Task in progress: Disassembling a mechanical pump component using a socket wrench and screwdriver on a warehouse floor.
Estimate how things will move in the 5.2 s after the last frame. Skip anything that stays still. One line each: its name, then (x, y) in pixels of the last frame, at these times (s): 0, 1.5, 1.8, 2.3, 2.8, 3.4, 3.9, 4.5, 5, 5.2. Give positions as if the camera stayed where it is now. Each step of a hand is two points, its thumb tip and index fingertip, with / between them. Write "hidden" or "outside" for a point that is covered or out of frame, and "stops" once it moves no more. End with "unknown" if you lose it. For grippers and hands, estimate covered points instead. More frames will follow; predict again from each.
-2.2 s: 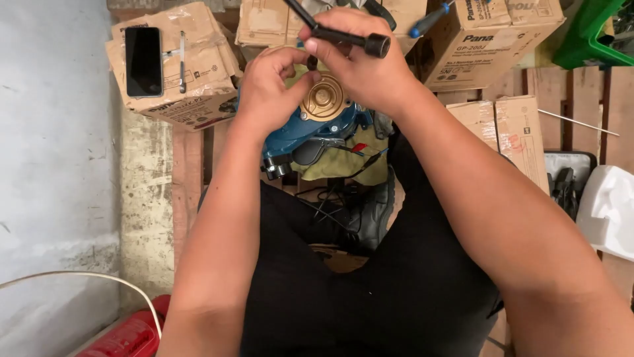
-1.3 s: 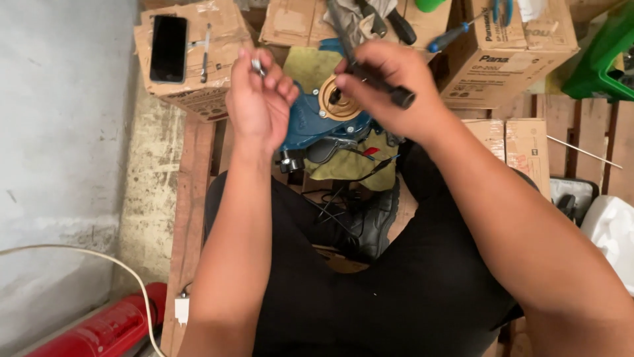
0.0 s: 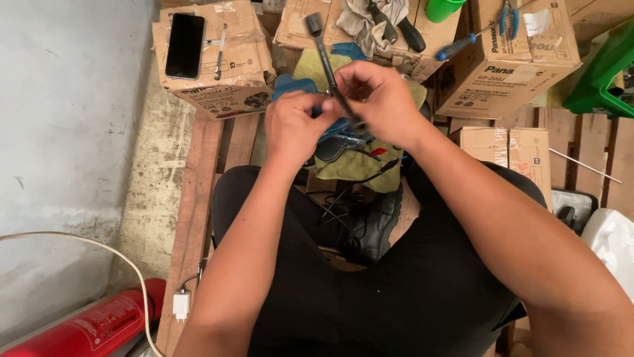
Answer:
black Y-shaped socket wrench: (334, 91) (333, 94) (335, 87) (333, 93) (333, 95) (325, 96) (337, 92) (389, 36) (534, 36) (557, 102)
small silver bolts: hidden hidden hidden hidden hidden hidden hidden (335, 110) (310, 66) (304, 49)
left hand: (340, 104)/(334, 108) (339, 111)/(334, 108) (339, 112)/(321, 129) (345, 119)/(335, 116) (336, 112)/(321, 114) (333, 110)/(320, 113) (333, 120)/(330, 111) (342, 110)/(332, 113) (309, 55)/(317, 65) (309, 42)/(314, 41)
right hand: (324, 106)/(335, 91) (326, 107)/(332, 94) (329, 103)/(327, 90) (324, 109)/(331, 97) (324, 109)/(328, 104) (322, 112)/(319, 96) (330, 101)/(323, 95) (361, 57)/(361, 53) (521, 32)/(527, 44) (551, 104)/(547, 124)

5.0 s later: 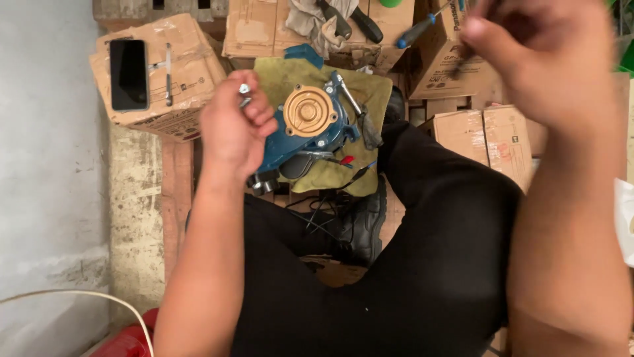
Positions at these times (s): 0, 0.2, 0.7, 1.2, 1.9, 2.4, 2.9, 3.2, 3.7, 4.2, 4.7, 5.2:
black Y-shaped socket wrench: (480, 25) (521, 84) (500, 171) (495, 179) (500, 147) (509, 152) stops
round brass pump cover: (308, 111) (308, 111) (308, 111) (308, 111) (308, 111) (319, 112) (325, 111) (320, 111) (315, 113) (310, 112) (312, 114) (303, 46)
small silver bolts: (244, 92) (234, 75) (245, 39) (251, 19) (258, 15) stops
left hand: (244, 79)/(252, 90) (241, 64)/(246, 62) (242, 11)/(250, 19) (251, 23)/(254, 13) (320, 143)/(303, 75) (318, 139)/(316, 103) (316, 135)/(316, 107) (324, 141)/(320, 91) (323, 145)/(319, 84) (318, 145)/(318, 93) (321, 146)/(318, 92) (314, 67)/(311, 32)
right hand: (466, 21)/(474, 34) (515, 89)/(514, 109) (496, 178)/(496, 179) (492, 187)/(491, 182) (506, 147)/(512, 138) (432, 166)/(432, 157) (434, 160)/(432, 156) stops

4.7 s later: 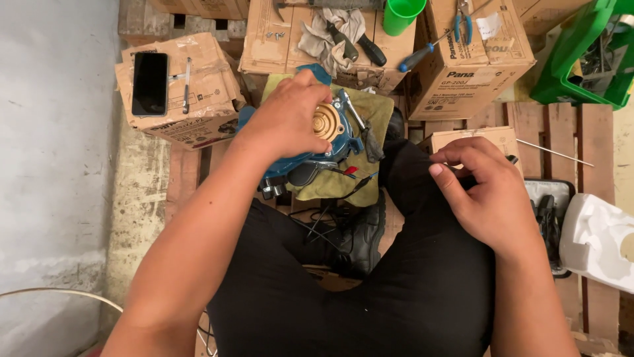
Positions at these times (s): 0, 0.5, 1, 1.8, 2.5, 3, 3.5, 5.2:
round brass pump cover: (323, 122) (324, 58) (302, 132) (350, 220) (489, 165) (485, 158) stops
left hand: (330, 152)/(329, 104) (331, 77)/(330, 47) (286, 110)/(329, 106) (337, 192)/(361, 173) (299, 131)/(303, 104) (319, 131)/(319, 122) (322, 128)/(317, 126) (208, 265)/(229, 273)
right hand: (438, 167)/(434, 163) (439, 166)/(436, 164) (438, 167)/(437, 166) (355, 237)/(362, 218) (492, 166)/(505, 176) (496, 162)/(511, 152) (480, 196)/(483, 182) (403, 182)/(405, 174)

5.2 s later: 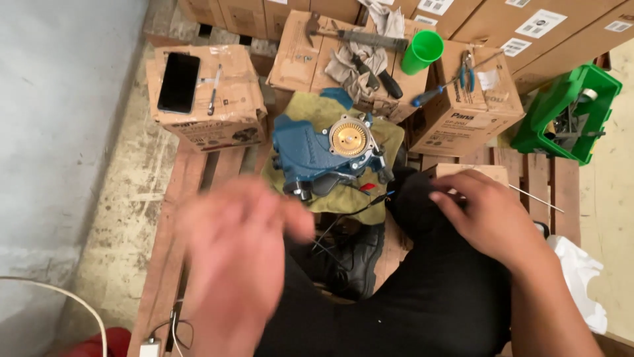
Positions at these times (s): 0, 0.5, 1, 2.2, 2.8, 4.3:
dark green-handled screwdriver: (366, 72) (366, 72) (354, 64) hidden hidden hidden
left hand: (282, 243)/(295, 255) (260, 214)/(231, 199) (257, 206)/(228, 196) (258, 211)/(226, 201) (255, 218)/(228, 201) (252, 225)/(232, 200)
right hand: (435, 196)/(434, 190) (417, 102)/(423, 108) (361, 77)/(363, 69) (359, 100)/(356, 98) (366, 116)/(352, 110) (349, 112)/(344, 121)

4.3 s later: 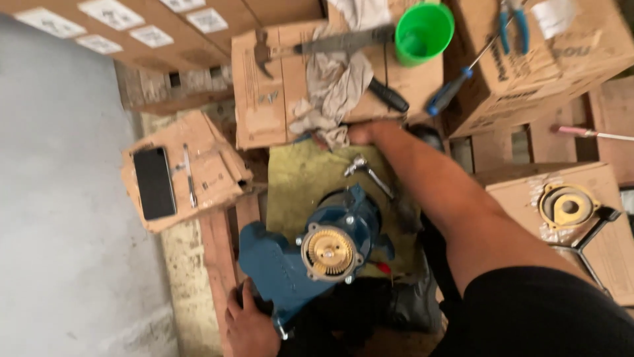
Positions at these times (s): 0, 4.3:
left hand: (275, 302)/(248, 280) outside/(328, 349)
right hand: (343, 138)/(343, 145) outside

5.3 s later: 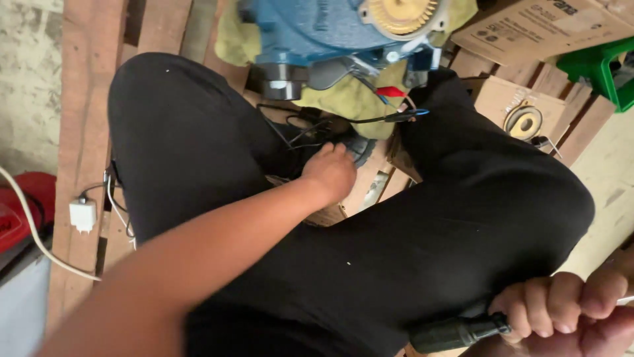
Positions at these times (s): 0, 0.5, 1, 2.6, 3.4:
dark green-handled screwdriver: (471, 331) (485, 327) (499, 323) hidden (527, 194)
black power cord with plug: (307, 134) (306, 133) (308, 142) (206, 182) (206, 182)
left hand: (341, 173)/(345, 165) (352, 144)/(341, 139) (338, 174)/(343, 165) (166, 265)/(141, 255) (214, 200)/(206, 168)
right hand: (630, 320)/(590, 318) (599, 288)/(591, 305) (618, 317)/(610, 325) unknown

